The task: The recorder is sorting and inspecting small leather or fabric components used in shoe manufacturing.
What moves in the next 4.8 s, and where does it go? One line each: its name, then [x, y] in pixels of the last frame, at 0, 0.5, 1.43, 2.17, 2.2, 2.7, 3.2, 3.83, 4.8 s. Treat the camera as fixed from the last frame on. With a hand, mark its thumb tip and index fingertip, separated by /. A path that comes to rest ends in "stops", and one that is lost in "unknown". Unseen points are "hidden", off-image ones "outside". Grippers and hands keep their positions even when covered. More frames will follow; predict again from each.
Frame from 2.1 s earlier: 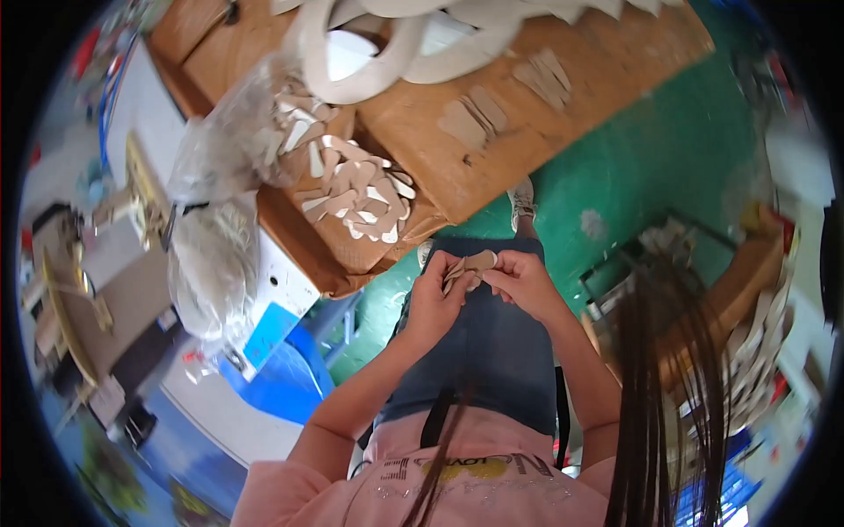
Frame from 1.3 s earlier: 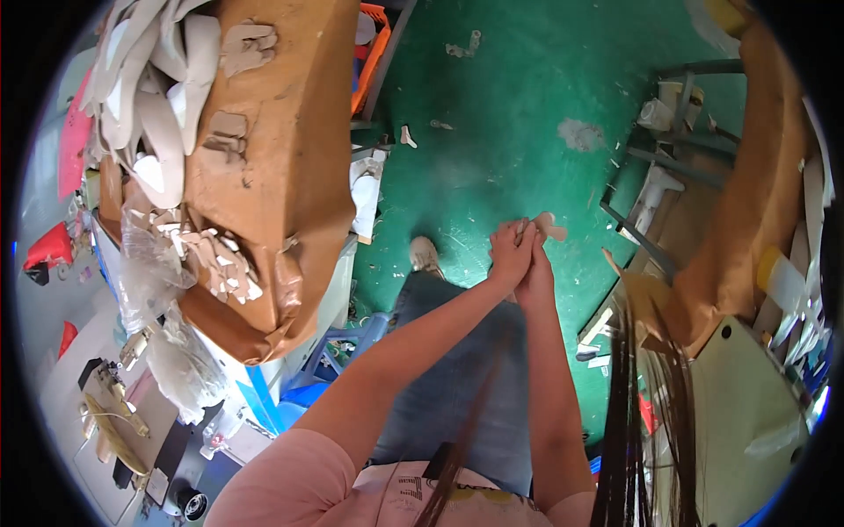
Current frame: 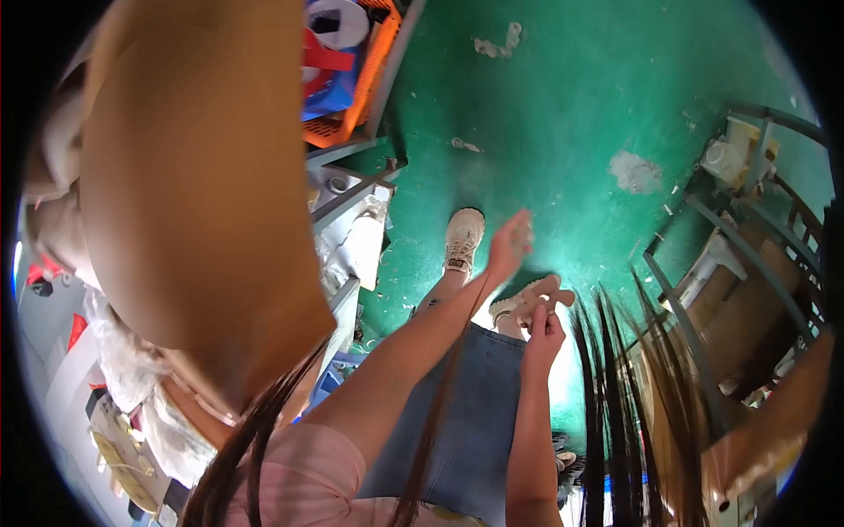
bunch of small beige leather pieces: [550, 300] outside [93, 470] [179, 394] [179, 394] [143, 390] [196, 367] [140, 372] [135, 385]
left hand: [525, 233]/[523, 217] outside [85, 458]/[86, 457] [168, 390]/[172, 375] [166, 386]/[170, 372] [128, 373]/[129, 364] [180, 358]/[189, 346] [131, 378]/[135, 355] [136, 386]/[150, 388]
right hand: [541, 308]/[532, 307] outside unknown

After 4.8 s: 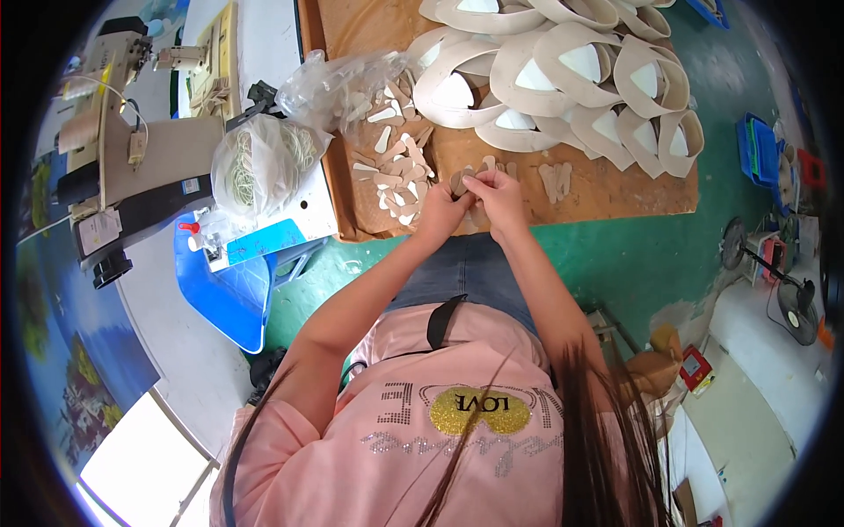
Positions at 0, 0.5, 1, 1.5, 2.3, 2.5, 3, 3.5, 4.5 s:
bunch of small beige leather pieces: [466, 186] [443, 187] [453, 198] [463, 194] [434, 209] [439, 211] [434, 211] [430, 199] [483, 182]
small beige leather strip: hidden [460, 210] [567, 176] hidden hidden hidden hidden hidden hidden
small beige leather strip: hidden hidden hidden hidden hidden hidden [517, 160] [523, 176] hidden
left hand: [474, 192]/[472, 198] [445, 183]/[440, 180] [464, 193]/[464, 190] [472, 188]/[472, 188] [438, 207]/[438, 205] [444, 208]/[443, 205] [442, 208]/[440, 205] [432, 198]/[434, 187] [493, 185]/[485, 175]
right hand: [467, 179]/[471, 181] [476, 195]/[478, 198] [567, 164]/[573, 166] [505, 154]/[488, 168] [475, 174]/[477, 172] [460, 170]/[468, 170] [507, 162]/[520, 166] [528, 175]/[532, 169] [503, 183]/[508, 165]

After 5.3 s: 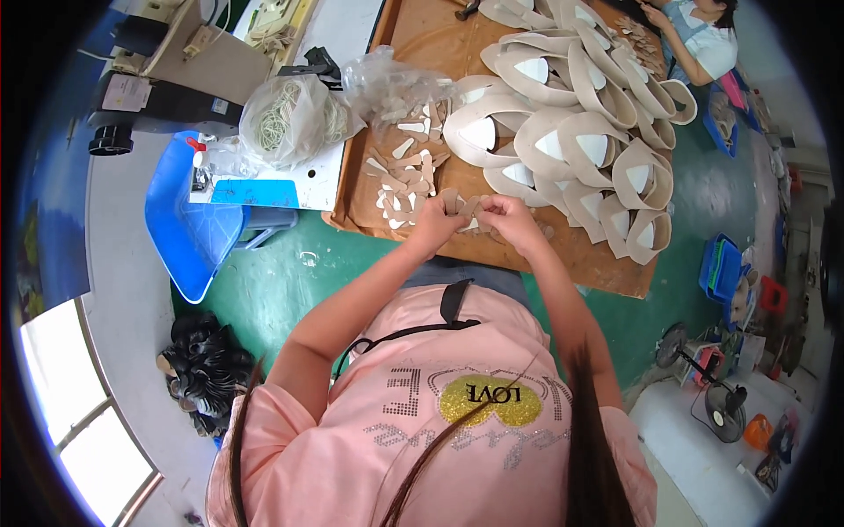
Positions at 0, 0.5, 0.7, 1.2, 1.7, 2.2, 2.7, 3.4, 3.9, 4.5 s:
bunch of small beige leather pieces: [460, 211] [451, 209] [406, 201] [417, 228] [443, 217] [469, 222] [473, 223] [446, 251] [429, 243] [457, 242]
small beige leather strip: hidden hidden [519, 199] [551, 252] [552, 241] [558, 240] hidden hidden hidden hidden
left hand: [467, 222]/[469, 212] [456, 222]/[455, 215] [415, 213]/[414, 210] [425, 229]/[426, 223] [450, 218]/[452, 217] [478, 223]/[481, 219] [485, 228]/[491, 220] [448, 254]/[454, 244] [441, 246]/[442, 241] [464, 240]/[474, 243]
right hand: [479, 215]/[477, 213] [473, 214]/[474, 211] [525, 193]/[527, 196] [553, 259]/[553, 259] [559, 246]/[556, 248] [507, 223]/[503, 223] [512, 227]/[508, 220] [477, 256]/[475, 254] [488, 232]/[485, 228] [486, 228]/[489, 225]

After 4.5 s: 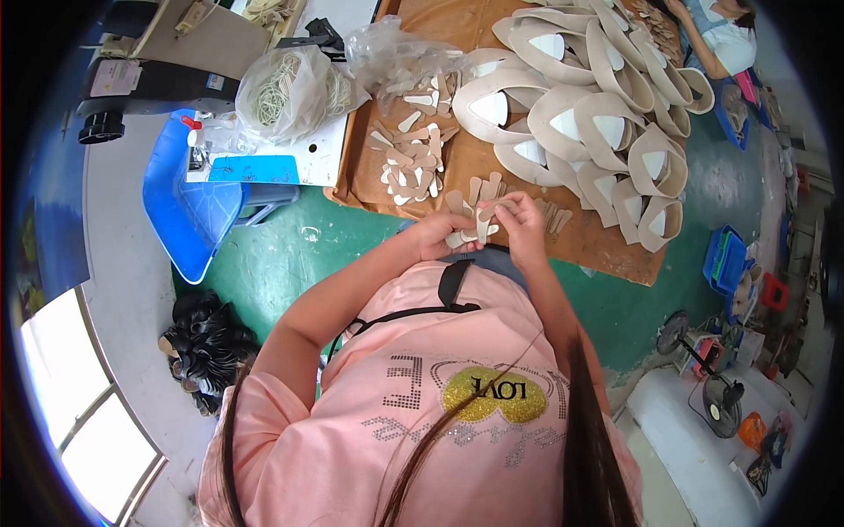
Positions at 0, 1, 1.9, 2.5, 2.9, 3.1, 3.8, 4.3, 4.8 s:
bunch of small beige leather pieces: [466, 221] [449, 214] [434, 208] [434, 208] [447, 201] [462, 205] [434, 193] [434, 203] [434, 204]
small beige leather strip: hidden hidden hidden [510, 200] [539, 210] hidden hidden hidden hidden
small beige leather strip: hidden hidden hidden hidden hidden hidden [499, 216] [503, 209] [474, 187]
left hand: [474, 219]/[483, 223] [462, 212]/[461, 217] [447, 213]/[442, 207] [440, 204]/[439, 201] [456, 197]/[457, 200] [462, 197]/[464, 202] [445, 186]/[439, 186] [437, 198]/[433, 196] [440, 206]/[437, 204]
right hand: [497, 208]/[500, 204] [472, 214]/[472, 209] [457, 213]/[456, 206] [515, 201]/[514, 200] [542, 211]/[550, 198] [480, 222]/[480, 210] [501, 225]/[497, 226] [503, 213]/[502, 214] [480, 182]/[485, 182]

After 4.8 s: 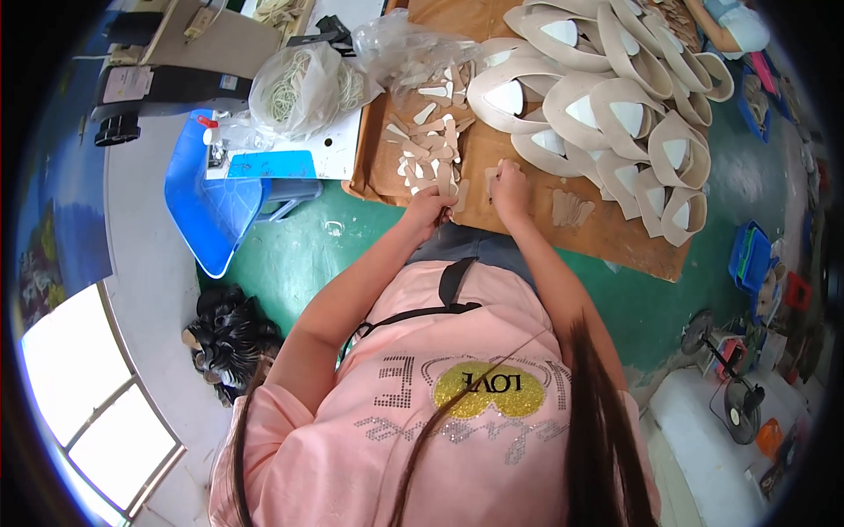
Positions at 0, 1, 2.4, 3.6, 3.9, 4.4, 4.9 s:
bunch of small beige leather pieces: [451, 196] [452, 179] [496, 190] [521, 201] [521, 196] [517, 208] [493, 211]
small beige leather strip: hidden hidden hidden [540, 201] [588, 209] [567, 198] hidden
left hand: [457, 199]/[454, 197] [461, 179]/[456, 184] [501, 195]/[497, 195] [522, 210]/[522, 212] [514, 215]/[525, 192] [515, 216]/[519, 201] [512, 193]/[512, 192]
right hand: [497, 174]/[503, 174] [513, 194]/[512, 194] [509, 203]/[511, 203] [557, 201]/[553, 196] [588, 201]/[593, 201] [577, 192]/[577, 193] [529, 197]/[530, 196]

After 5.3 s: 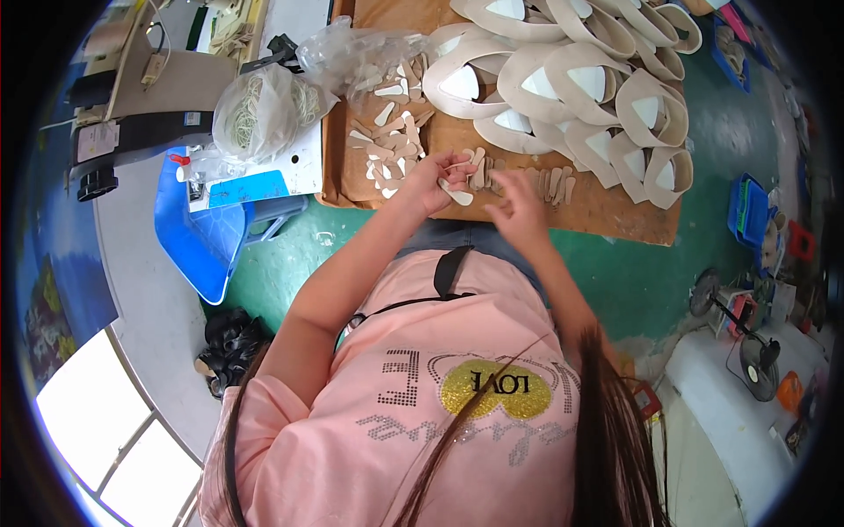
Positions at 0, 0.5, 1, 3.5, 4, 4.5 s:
bunch of small beige leather pieces: [456, 191] [489, 182] hidden hidden hidden hidden
blue plastic basin: [199, 236] [199, 236] [199, 236] [213, 314] [265, 336] [268, 309]
light blue plastic stool: [273, 217] [273, 217] [273, 217] [273, 217] [273, 217] [215, 224]
left hand: [449, 151]/[465, 158] [486, 185]/[488, 187] [478, 205]/[476, 208] [272, 331]/[276, 325] [294, 330]/[299, 325] [239, 244]/[246, 229]
right hand: [497, 203]/[501, 180] [499, 180]/[499, 174] [498, 176]/[497, 169] [435, 193]/[445, 194] [439, 235]/[448, 234] [478, 253]/[488, 252]

